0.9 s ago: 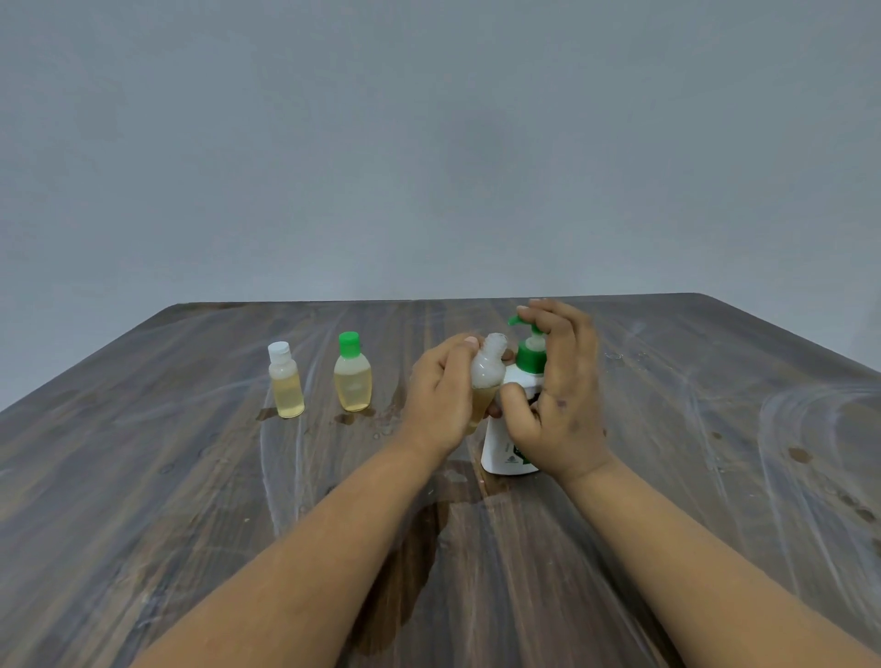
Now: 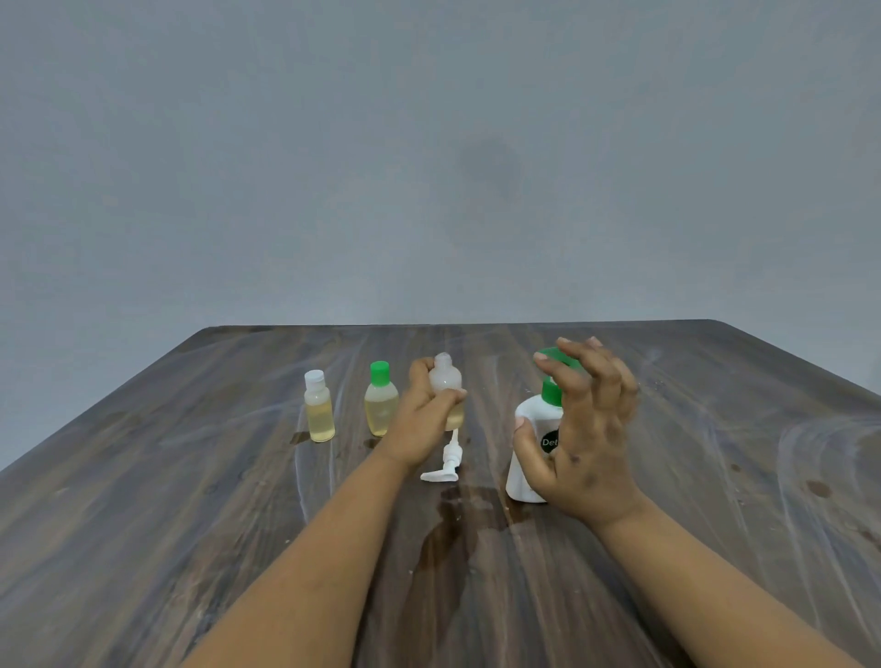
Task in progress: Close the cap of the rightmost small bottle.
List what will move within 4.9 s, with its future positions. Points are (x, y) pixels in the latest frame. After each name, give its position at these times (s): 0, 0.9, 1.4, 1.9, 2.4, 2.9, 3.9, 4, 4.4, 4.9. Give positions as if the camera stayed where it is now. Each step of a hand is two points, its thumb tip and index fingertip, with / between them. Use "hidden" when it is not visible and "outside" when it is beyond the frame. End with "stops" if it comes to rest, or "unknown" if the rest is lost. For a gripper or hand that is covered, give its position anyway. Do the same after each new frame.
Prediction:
small clear pump bottle: (446, 391) (437, 403) (432, 409) stops
white and green Dettol pump bottle: (538, 446) (548, 443) (545, 395) stops
white pump cap with tube: (450, 464) (450, 464) (450, 464) (450, 464) (458, 463) (474, 352) (430, 370) stops
left hand: (464, 388)/(450, 370) (473, 373)/(458, 349) (545, 411)/(524, 367) (520, 386)/(497, 342) (429, 403)/(422, 375) (438, 410)/(428, 384) stops
right hand: (522, 414)/(539, 352) (576, 439)/(574, 369) (555, 418)/(550, 379) (551, 386)/(598, 328) (436, 484)/(449, 460) (472, 346)/(480, 343) (411, 361)/(437, 358) (424, 374)/(430, 351) (419, 381)/(428, 360) (421, 385)/(429, 370)

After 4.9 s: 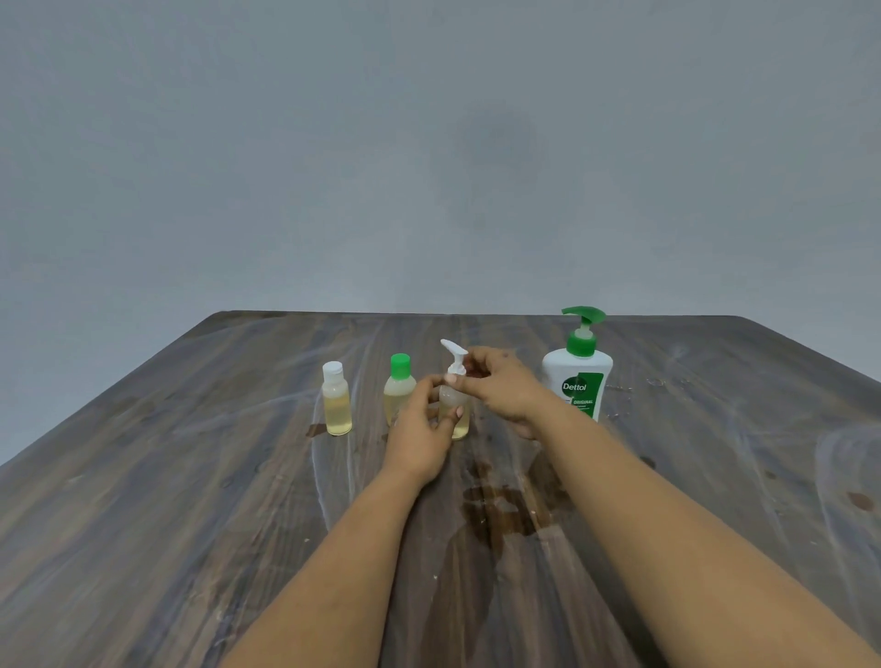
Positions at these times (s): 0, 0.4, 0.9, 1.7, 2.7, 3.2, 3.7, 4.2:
small clear pump bottle: (454, 409) (456, 408) (457, 409) (453, 407) (431, 397) (433, 350) stops
white pump cap with tube: (457, 364) (458, 363) (458, 365) (455, 366) (432, 360) (435, 319) stops
small bottle with white cap: (336, 399) (336, 399) (336, 399) (336, 399) (370, 395) (383, 347) stops
small bottle with green cap: (399, 394) (399, 394) (399, 394) (399, 394) (399, 389) (407, 343) stops
left hand: (459, 407)/(452, 380) (456, 409)/(456, 382) (460, 409)/(454, 380) (374, 396)/(316, 353) (399, 411)/(390, 382) (408, 362)/(401, 339) (407, 362)/(399, 335) (396, 368)/(388, 336)
right hand: (443, 380)/(451, 364) (440, 377)/(456, 366) (447, 381)/(448, 370) (438, 423)/(455, 374) (412, 421)/(417, 377) (420, 364)/(431, 336) (411, 356)/(433, 333) (409, 358)/(437, 339)

